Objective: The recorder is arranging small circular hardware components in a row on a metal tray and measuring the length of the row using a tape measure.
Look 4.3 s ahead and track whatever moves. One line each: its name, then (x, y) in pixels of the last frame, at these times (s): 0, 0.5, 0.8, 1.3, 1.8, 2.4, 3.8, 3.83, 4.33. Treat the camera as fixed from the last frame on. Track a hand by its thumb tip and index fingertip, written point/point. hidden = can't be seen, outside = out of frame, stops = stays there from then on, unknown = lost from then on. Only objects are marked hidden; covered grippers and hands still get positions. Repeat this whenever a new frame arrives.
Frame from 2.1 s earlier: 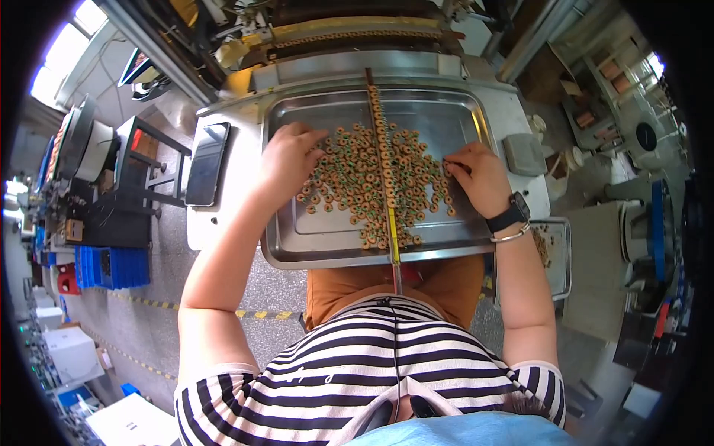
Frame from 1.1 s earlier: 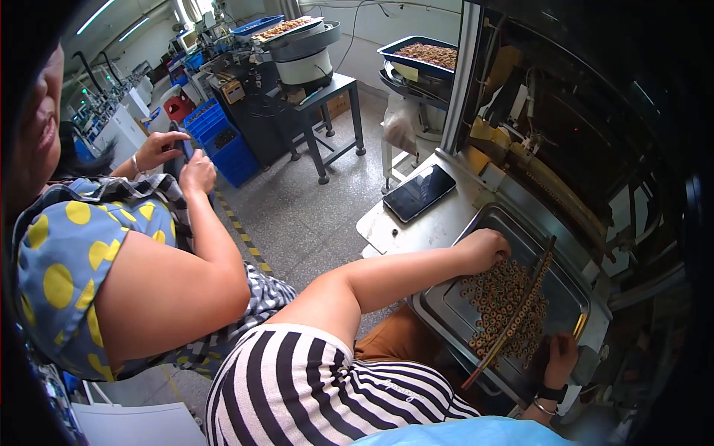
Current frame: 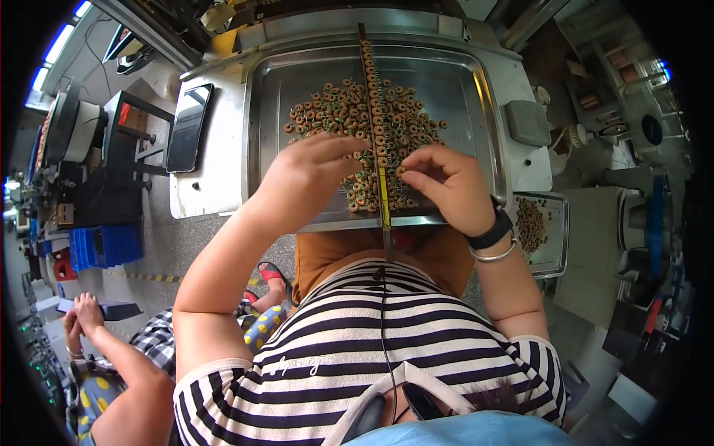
left hand: (342, 174)/(356, 165) (350, 199)/(367, 186) (353, 177)/(366, 166) (385, 218)/(402, 183) (382, 208)/(397, 176) (312, 142)/(322, 121) (307, 132)/(313, 116) (307, 132)/(313, 114) (310, 128)/(313, 121)
right hand: (408, 176)/(407, 167) (391, 180)/(393, 172) (406, 181)/(408, 162) (410, 213)/(415, 202) (402, 194)/(405, 188) (456, 139)/(454, 122) (460, 130)/(460, 128) (461, 130)/(461, 128) (465, 127)/(462, 116)

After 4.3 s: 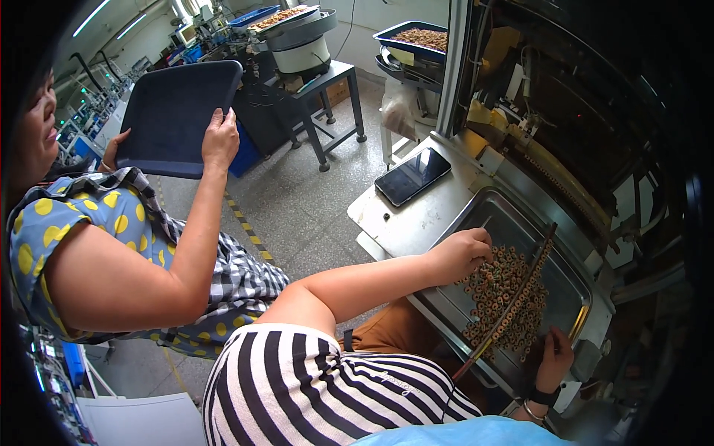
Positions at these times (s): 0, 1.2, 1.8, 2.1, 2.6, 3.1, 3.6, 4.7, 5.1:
left hand: (483, 262)/(491, 260) (482, 266)/(492, 261) (482, 266)/(488, 262) (486, 266)/(489, 261) (476, 297)/(487, 293) (464, 327)/(480, 330) (473, 327)/(487, 328) (474, 277)/(497, 259) (460, 255)/(466, 247)
right hand: (552, 336)/(555, 328) (549, 337)/(551, 335) (547, 339)/(551, 336) (550, 338)/(553, 336) (506, 352)/(511, 345) (482, 351)/(488, 345) (489, 354)/(500, 342) (526, 345)/(533, 337) (534, 343)/(539, 334)

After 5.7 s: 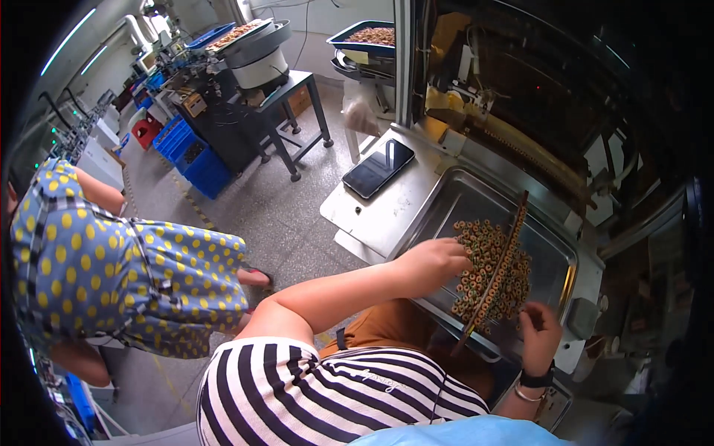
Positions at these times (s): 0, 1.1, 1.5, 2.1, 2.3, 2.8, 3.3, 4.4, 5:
left hand: (454, 273)/(467, 268) (457, 331)/(468, 324) (464, 313)/(468, 309) (470, 256)/(482, 241) (433, 225)/(441, 207) (425, 228)/(432, 220) (428, 234)/(433, 227) (414, 236)/(423, 233) (418, 240)/(425, 237)
right hand: (524, 315)/(528, 309) (480, 337)/(484, 332) (500, 322)/(507, 312) (562, 312)/(563, 309) (564, 310)/(567, 307) (562, 313)/(565, 313) (570, 303)/(573, 309) (558, 309)/(565, 321) (561, 313)/(567, 327)

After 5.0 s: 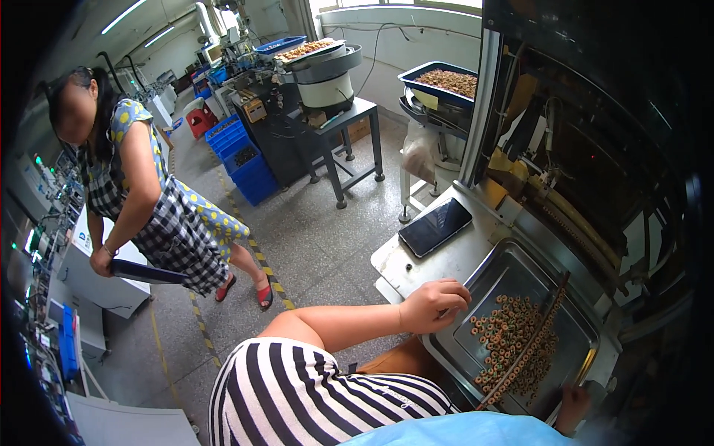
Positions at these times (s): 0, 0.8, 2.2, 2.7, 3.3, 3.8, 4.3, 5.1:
long orange-yellow strip for rings: (575, 225) (575, 225) (575, 225) (575, 225) (575, 225) (575, 225) (570, 233) (555, 363)
left hand: (455, 310)/(462, 309) (445, 302)/(455, 302) (449, 292)/(456, 290) (449, 291)/(457, 289) (454, 293)/(466, 288) (506, 191)/(505, 186) (516, 176)/(515, 175) (540, 281)/(552, 254)
right hand: (568, 387)/(571, 400) (568, 379)/(572, 393) (584, 372)/(587, 382) (570, 364)/(569, 370) (582, 373)/(585, 379) (626, 308)/(621, 308) (628, 277)/(623, 275) outside

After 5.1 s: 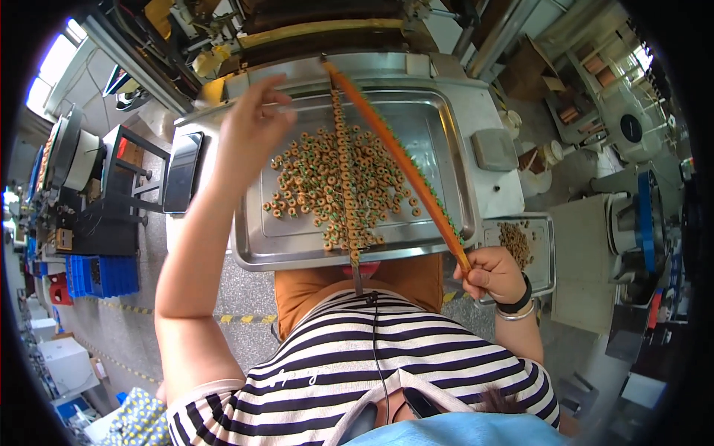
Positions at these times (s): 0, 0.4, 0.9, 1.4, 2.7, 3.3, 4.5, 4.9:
long metal strip with yellow tape for rings: (346, 178) (344, 185) (412, 167) (382, 154) (322, 46) (319, 44) (321, 39) (321, 39)
long orange-yellow strip for rings: (404, 162) (439, 164) stops
left hand: (287, 118)/(280, 84) (351, 286)/(348, 295) (341, 296)/(347, 281) (253, 207)/(261, 191) (230, 73)/(223, 62) (235, 67)/(228, 63) (341, 158)/(352, 132) (353, 160)/(367, 134)
right hand: (468, 273)/(456, 276) (454, 268)/(446, 265) (515, 208)/(505, 205) (516, 101)/(504, 100) (422, 34)/(415, 41) (406, 33)/(402, 37) (509, 177)/(505, 181) (455, 262)/(447, 259)

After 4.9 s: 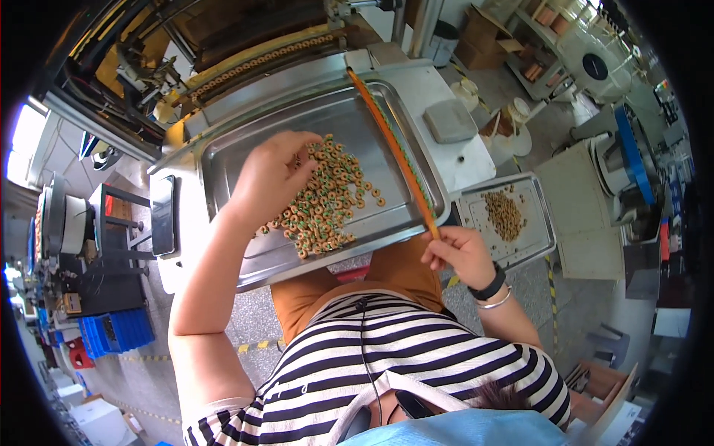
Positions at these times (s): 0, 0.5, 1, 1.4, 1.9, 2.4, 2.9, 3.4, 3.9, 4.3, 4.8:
long orange-yellow strip for rings: (396, 151) (463, 222) (477, 237) (477, 232) (472, 236) (465, 229) (481, 215) (479, 221) (472, 240) (487, 239) (291, 183)
left hand: (307, 168)/(315, 140) (346, 233)/(360, 214) (425, 258)/(423, 266) (429, 253)/(426, 261) (438, 256)/(429, 263) (425, 248)/(419, 258) (443, 237)/(433, 247) (447, 243)/(437, 251) (436, 258)/(426, 265) (388, 275)/(395, 287) (341, 278)/(350, 279)
right hand: (435, 244)/(427, 243) (559, 217)/(547, 209) (519, 232)/(505, 231) (487, 228)/(484, 234) (488, 228)/(484, 231) (514, 230)/(511, 230) (455, 233)/(452, 238) (478, 221)/(475, 224) (511, 222)/(508, 224) (515, 233)/(513, 234) (530, 156)/(525, 147)

